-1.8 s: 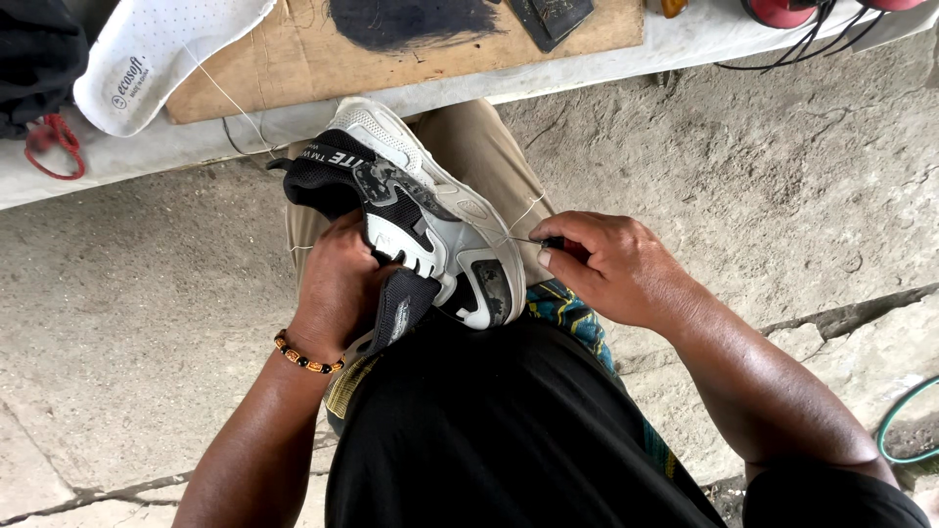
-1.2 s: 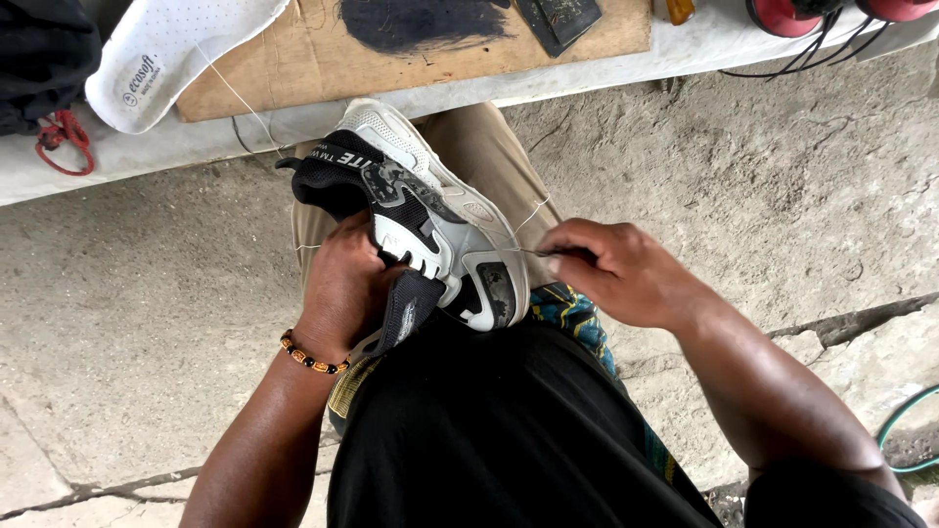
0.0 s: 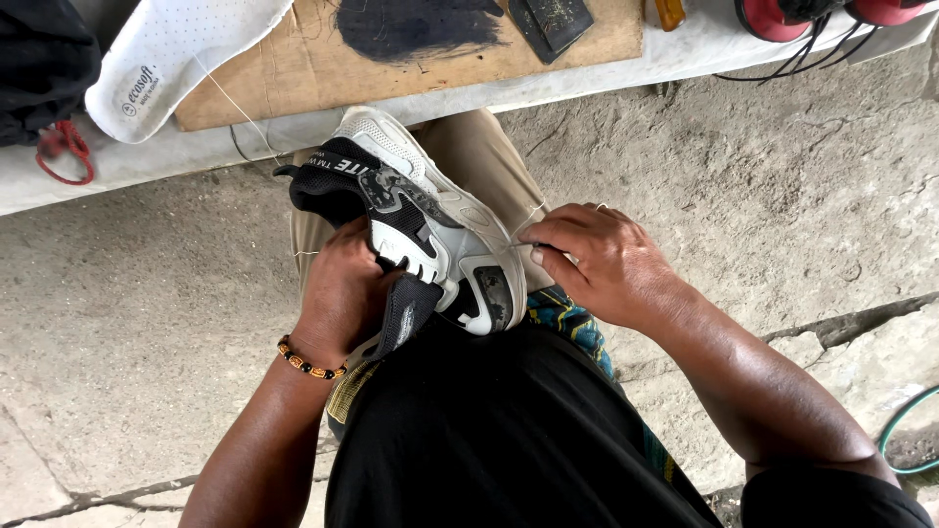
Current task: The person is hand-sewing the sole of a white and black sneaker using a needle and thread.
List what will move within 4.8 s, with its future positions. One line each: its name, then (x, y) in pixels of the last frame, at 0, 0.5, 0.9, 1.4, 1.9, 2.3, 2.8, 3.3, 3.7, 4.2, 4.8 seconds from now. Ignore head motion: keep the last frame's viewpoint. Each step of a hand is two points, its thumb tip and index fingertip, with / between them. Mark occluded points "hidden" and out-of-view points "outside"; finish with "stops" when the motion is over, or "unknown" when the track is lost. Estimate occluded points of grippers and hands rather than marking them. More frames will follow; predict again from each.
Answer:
red and black handled sewing awl: (546, 246) (552, 253) (551, 259) (592, 233) (610, 234) (898, 193) (537, 249) (642, 174) (556, 235) (560, 240) (563, 263)
white sewing thread: (530, 217) (530, 218) (532, 221) (549, 220) (555, 225) (626, 203) (528, 202) (565, 190) (536, 199) (534, 196) (551, 212)
left hand: (419, 275)/(399, 241) (414, 272)/(397, 237) (420, 277)/(400, 248) (428, 273)/(401, 257) (447, 274)/(414, 260) (429, 273)/(420, 259) (374, 276)/(366, 270) (357, 266)/(352, 271) (349, 269)/(344, 292) (346, 259)/(348, 267) (481, 239)/(480, 217)
right hand: (534, 247)/(524, 236) (544, 254)/(533, 243) (545, 261)/(528, 260) (583, 243)/(557, 233) (600, 253)/(574, 237) (904, 235)/(826, 200) (520, 243)/(508, 225) (625, 169)/(624, 152) (534, 237)/(527, 220) (540, 238)/(527, 210) (541, 266)/(540, 256)

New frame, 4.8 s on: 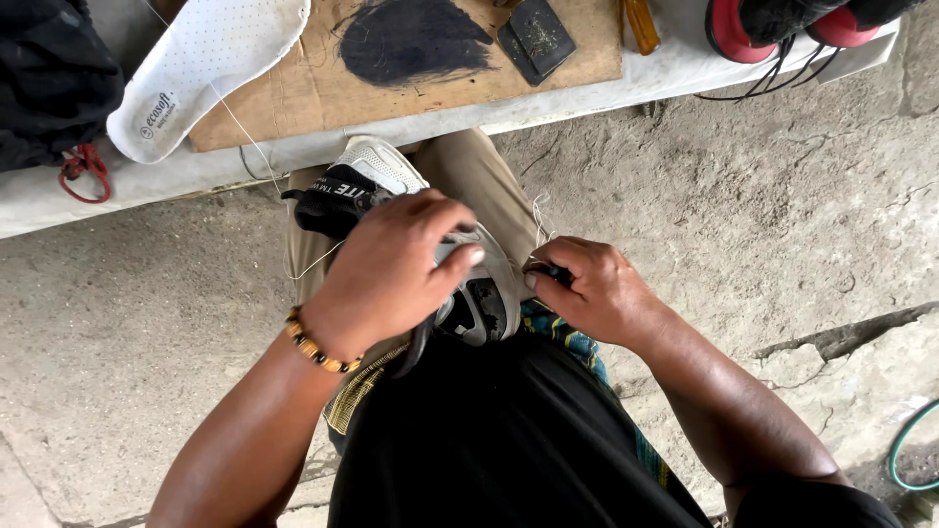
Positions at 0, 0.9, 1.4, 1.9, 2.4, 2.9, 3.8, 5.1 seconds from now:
red and black handled sewing awl: (552, 271) (556, 266) (560, 247) (558, 259) (698, 170) (552, 240) (608, 260) (669, 231)
white sewing thread: (538, 223) (529, 224) (528, 204) (576, 214) (581, 189) (513, 207) (552, 268) (582, 231)
left hand: (471, 248)/(470, 228) (499, 235)/(497, 233) (511, 190)/(522, 181) (602, 168)/(626, 140) (446, 184)/(448, 155) (369, 277)/(370, 261) (389, 284)/(381, 281) (545, 236)/(540, 245)
right hand: (531, 274)/(529, 266) (535, 271)/(542, 255) (535, 250)/(537, 222) (526, 269)/(514, 257) (682, 151)/(681, 124) (532, 230)/(515, 214) (605, 268)/(607, 293) (616, 223)/(619, 215)

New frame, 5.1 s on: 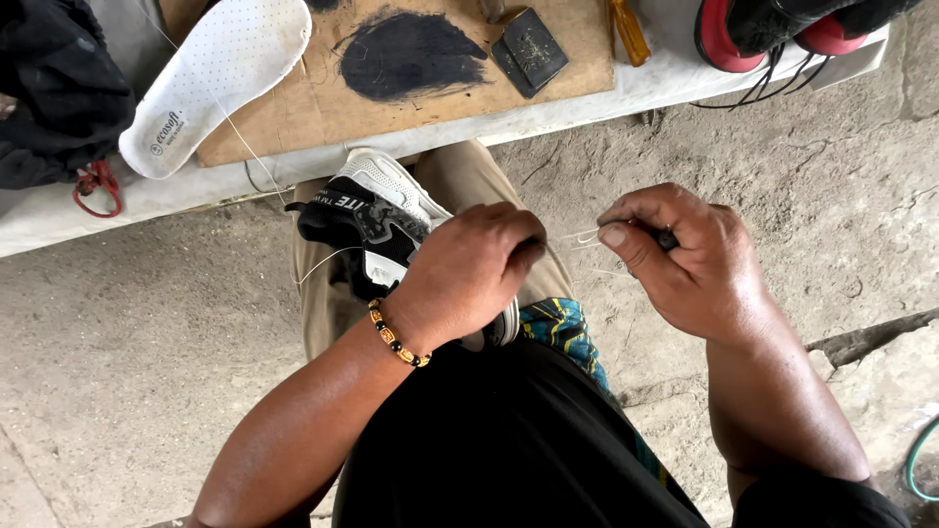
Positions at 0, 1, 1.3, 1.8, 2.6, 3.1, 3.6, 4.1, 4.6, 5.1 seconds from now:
red and black handled sewing awl: (660, 236) (649, 221) (648, 218) (541, 254) (572, 239) (609, 227) (543, 252) (526, 252) (608, 212) (538, 257)
white sewing thread: (575, 238) (567, 235) (534, 200) (507, 202) (511, 205) (525, 204) (515, 219) (512, 201) (515, 248) (509, 212)
left hand: (539, 243)/(535, 252) (497, 183)/(503, 187) (494, 193)/(503, 202) (498, 191)/(503, 203) (488, 195)/(493, 203) (489, 199)/(493, 204) (487, 199)/(492, 205) stops
right hand: (608, 229)/(612, 221) (611, 211)/(618, 207) (619, 207)/(616, 200) (520, 248)/(509, 232) (540, 234)/(539, 233) (580, 217)/(584, 234) (530, 256)/(529, 242) (510, 249)/(503, 236) (598, 211)/(599, 207) (518, 252)/(513, 237)

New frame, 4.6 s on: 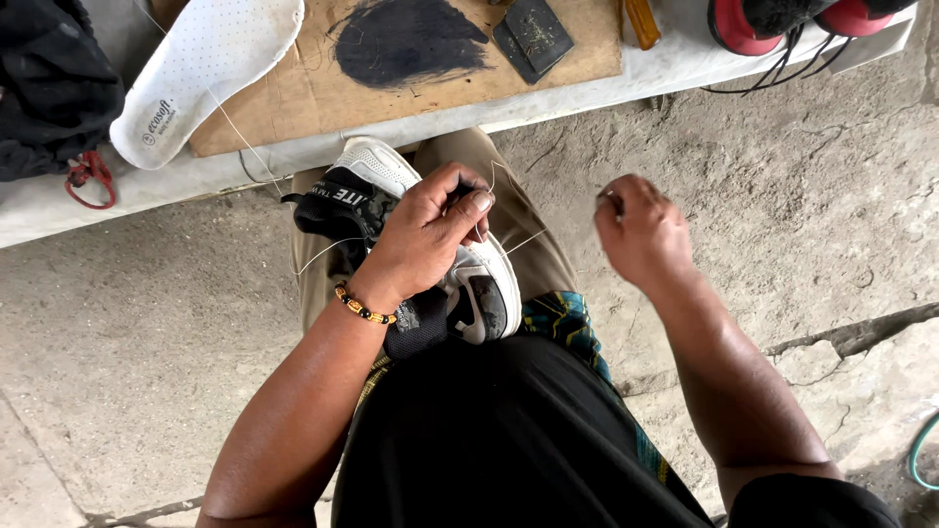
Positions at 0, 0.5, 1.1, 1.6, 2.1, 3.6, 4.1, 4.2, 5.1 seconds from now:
red and black handled sewing awl: (613, 204) (540, 251) (621, 202) (544, 246) (783, 276) (579, 211) (527, 237) (531, 233) (549, 216)
white sewing thread: (516, 242) (510, 206) (518, 235) (497, 231) (562, 220) (508, 225) (507, 172) (496, 160) (493, 214)
left hand: (484, 194)/(490, 202) (485, 195)/(488, 203) (486, 196)/(488, 203) (481, 194)/(487, 194) (499, 224)/(497, 218) (479, 180)/(476, 177) (500, 186)/(500, 183) (491, 182)/(489, 181) (501, 243)/(505, 225)
right hand: (602, 203)/(604, 198) (520, 246)/(514, 230) (610, 200)/(620, 199) (511, 254)/(490, 204) (726, 294)/(733, 251) (538, 208)/(535, 165) (492, 239)/(495, 243) (497, 239)/(503, 244) (510, 216)/(508, 225)

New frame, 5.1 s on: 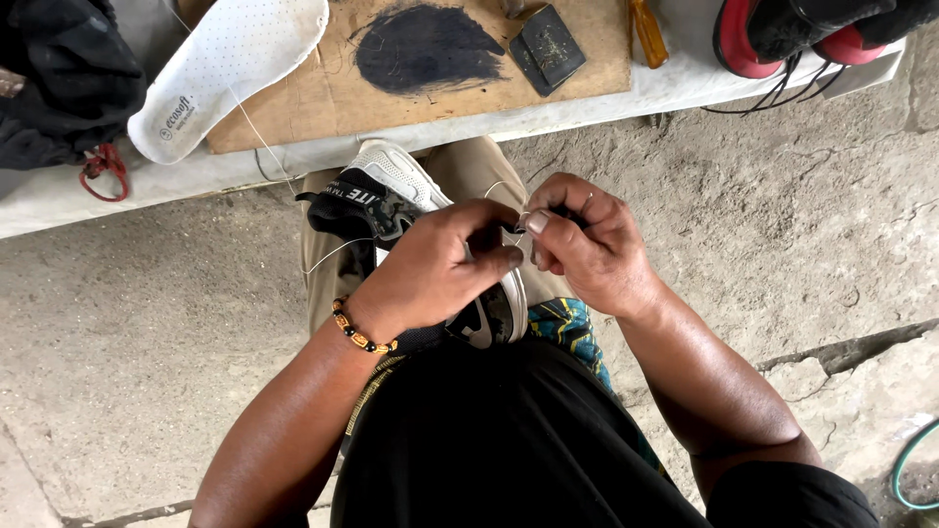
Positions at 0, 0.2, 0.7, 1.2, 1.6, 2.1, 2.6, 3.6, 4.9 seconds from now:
red and black handled sewing awl: (565, 220) (557, 221) (574, 216) (571, 240) (570, 239) (574, 254) (562, 278) (574, 280) (539, 280)
white sewing thread: (511, 217) (504, 211) (509, 216) (510, 218) (505, 214) (500, 195) (481, 183) (475, 176) (473, 181)
left hand: (519, 245)/(523, 228) (505, 256)/(514, 237) (483, 243)/(485, 235) (481, 232)/(484, 228) (444, 164)/(447, 172) (470, 188)/(468, 155) (377, 208)/(384, 192) (384, 267)/(376, 259) (368, 266)/(327, 263)
right hand: (527, 219)/(524, 228) (523, 221)/(521, 231) (540, 215)/(538, 222) (551, 212)/(546, 213) (551, 210)/(542, 219) (556, 224)/(541, 227) (544, 253)/(525, 254) (555, 251)/(545, 264) (499, 282)/(541, 282)

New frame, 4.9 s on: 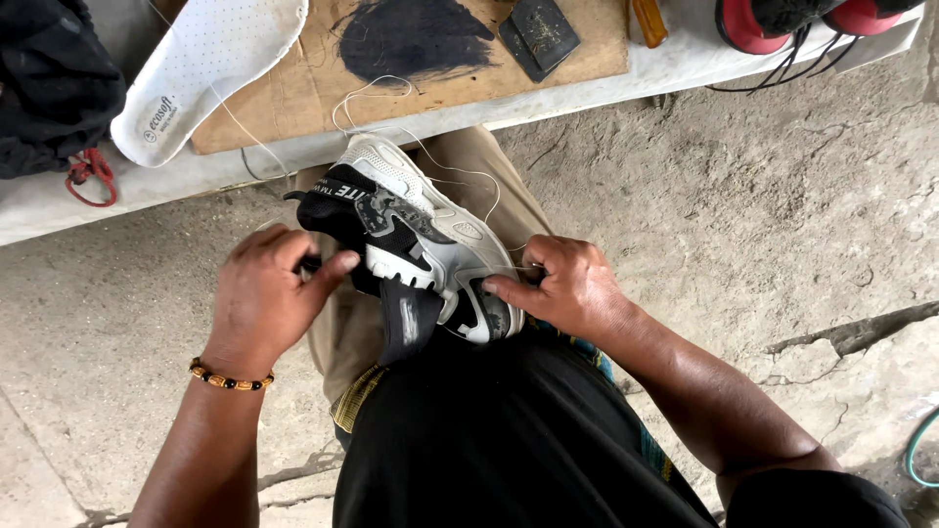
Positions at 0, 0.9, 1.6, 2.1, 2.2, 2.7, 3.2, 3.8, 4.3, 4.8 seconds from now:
white and black sneaker: (417, 236) (417, 235) (413, 238) (406, 259) (404, 250) (406, 261) (376, 277) (363, 277) (358, 287) (383, 261)
red and black handled sewing awl: (534, 273) (570, 243) (531, 269) (536, 290) (546, 296) (520, 298) (498, 292) (494, 280) (494, 300) (531, 301)
white sewing thread: (467, 172) (461, 168) (457, 161) (457, 161) (457, 161) (457, 161) (457, 161) (457, 161) (457, 161) (438, 177)
left hand: (359, 263)/(318, 261) (342, 232)/(329, 223) (464, 296)/(427, 316) (443, 315)/(458, 287) (441, 314)/(456, 285) (440, 316)/(448, 286) (423, 315)/(428, 288) (423, 316)/(403, 260) (429, 341)/(428, 290) (452, 341)/(441, 281)
right hand: (493, 276)/(536, 275) (530, 245)/(529, 239) (503, 266)/(500, 233) (504, 288)/(501, 246) (522, 293)/(514, 261) (498, 300)/(511, 283) (472, 292)/(483, 273) (466, 284)/(476, 270) (465, 299)/(471, 291) (511, 303)/(507, 277)

